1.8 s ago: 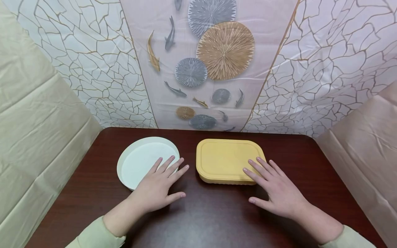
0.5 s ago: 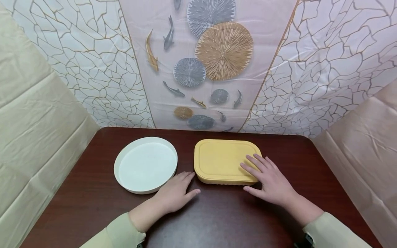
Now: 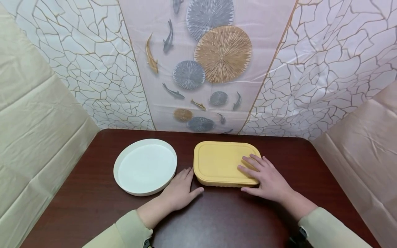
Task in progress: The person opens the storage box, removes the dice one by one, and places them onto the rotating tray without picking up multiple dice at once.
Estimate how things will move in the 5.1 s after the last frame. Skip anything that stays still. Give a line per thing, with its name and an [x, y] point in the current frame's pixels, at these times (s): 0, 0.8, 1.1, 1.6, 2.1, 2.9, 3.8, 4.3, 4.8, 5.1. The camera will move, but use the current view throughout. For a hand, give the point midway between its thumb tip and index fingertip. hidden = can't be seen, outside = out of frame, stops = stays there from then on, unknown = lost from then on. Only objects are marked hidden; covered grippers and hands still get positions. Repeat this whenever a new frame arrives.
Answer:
yellow plastic lid: [227, 162] [227, 162] [227, 162] [227, 161] [227, 161] [229, 159] [232, 152] [244, 143] [274, 144] [288, 150]
right hand: [243, 177] [241, 175] [241, 175] [242, 175] [243, 175] [252, 170] [258, 160] [278, 156] [304, 158] [317, 164]

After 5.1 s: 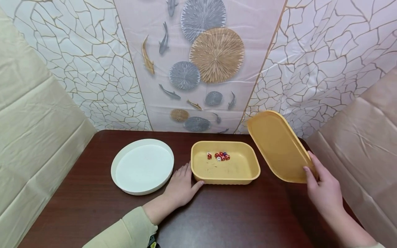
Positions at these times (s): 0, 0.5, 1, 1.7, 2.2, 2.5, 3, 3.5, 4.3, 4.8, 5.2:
yellow plastic lid: [281, 147] [289, 158] [284, 164] [280, 168] stops
right hand: [309, 160] [314, 167] [310, 172] [309, 177] [310, 179] [308, 178] [307, 176] [310, 172] [273, 154] [251, 153] [242, 153]

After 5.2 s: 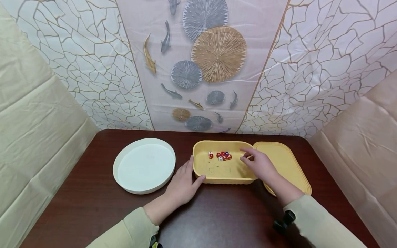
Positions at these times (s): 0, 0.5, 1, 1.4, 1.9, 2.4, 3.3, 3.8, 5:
red die: [230, 157] [230, 157] [230, 157] [230, 157] [229, 157] [229, 157] [230, 156] [231, 153] [220, 152]
right hand: [244, 153] [235, 156] [233, 156] [232, 157] [233, 157] [232, 158] [234, 155] [235, 153] [224, 153]

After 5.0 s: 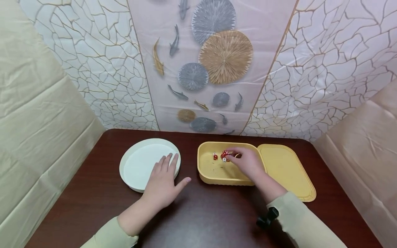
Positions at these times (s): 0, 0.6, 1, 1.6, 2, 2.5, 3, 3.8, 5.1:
red die: [225, 153] [212, 151] [198, 152] [174, 156] [164, 160] [158, 167] [157, 170] stops
left hand: [188, 165] [159, 166] [152, 169] unknown
right hand: [229, 154] [216, 152] [202, 152] [179, 156] [168, 160] [164, 166] [163, 171] [167, 159] [233, 154]

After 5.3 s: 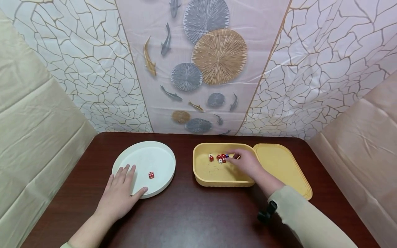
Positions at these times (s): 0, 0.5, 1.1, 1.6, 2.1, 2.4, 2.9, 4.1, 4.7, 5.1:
red die: [224, 161] [224, 161] [224, 161] [223, 160] [223, 158] [222, 155] [220, 154] [170, 153] [153, 159] [149, 162]
right hand: [230, 156] [229, 159] [227, 160] [227, 161] [226, 159] [226, 155] [225, 155] [174, 154] [158, 159] [154, 162]

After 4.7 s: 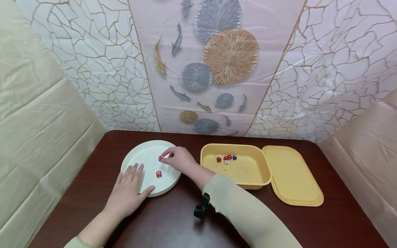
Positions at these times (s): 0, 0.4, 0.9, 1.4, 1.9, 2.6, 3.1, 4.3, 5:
right hand: [166, 159] [162, 161] [163, 164] [162, 159] [166, 150] [197, 147] [222, 153] [239, 156] [238, 158]

